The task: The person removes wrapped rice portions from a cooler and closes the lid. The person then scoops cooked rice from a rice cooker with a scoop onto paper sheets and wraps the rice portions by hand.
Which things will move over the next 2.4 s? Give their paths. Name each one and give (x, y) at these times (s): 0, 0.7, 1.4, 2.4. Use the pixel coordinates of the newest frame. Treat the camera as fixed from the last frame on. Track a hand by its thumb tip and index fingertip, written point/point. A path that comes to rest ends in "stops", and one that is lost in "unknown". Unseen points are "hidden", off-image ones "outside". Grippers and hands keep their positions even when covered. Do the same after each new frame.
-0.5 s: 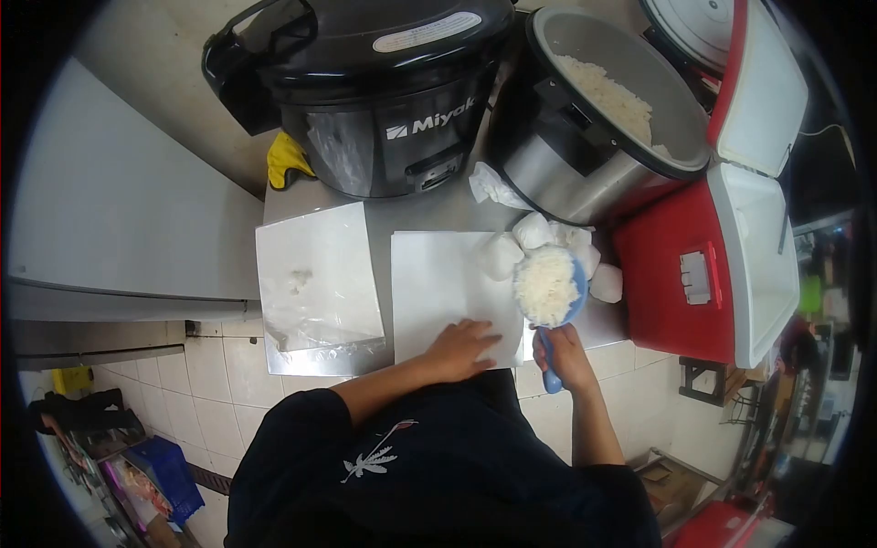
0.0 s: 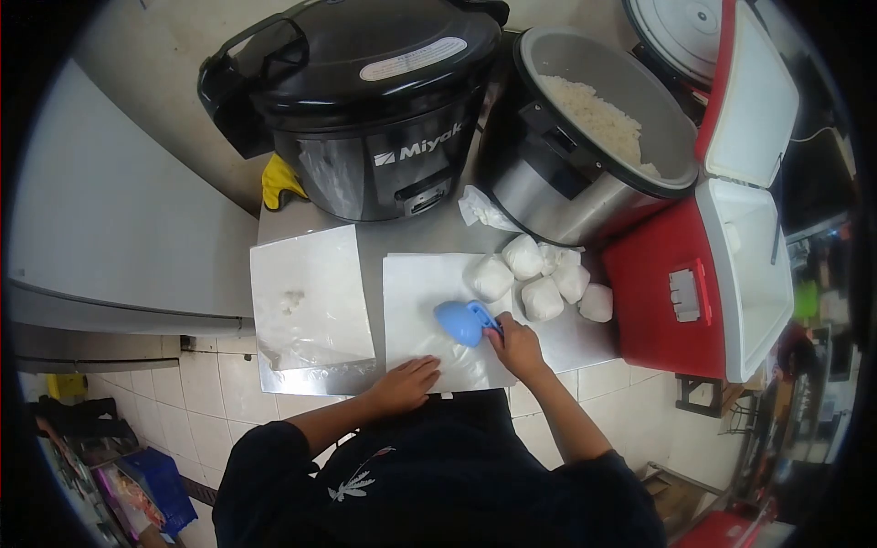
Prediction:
blue plastic scoop: (463, 323) (444, 306) (593, 109) (593, 109)
paper-wrapped rice portion: (541, 299) (541, 299) (541, 299) (583, 329)
translucent white wrapping sheet: (445, 322) (445, 322) (474, 319) (455, 322)
left hand: (430, 401)/(441, 373) (439, 382)/(437, 358) (447, 367)/(441, 365) (450, 364)/(463, 355)
right hand: (485, 331)/(498, 327) (458, 329)/(480, 307) (519, 237)/(521, 212) (567, 336)/(603, 321)

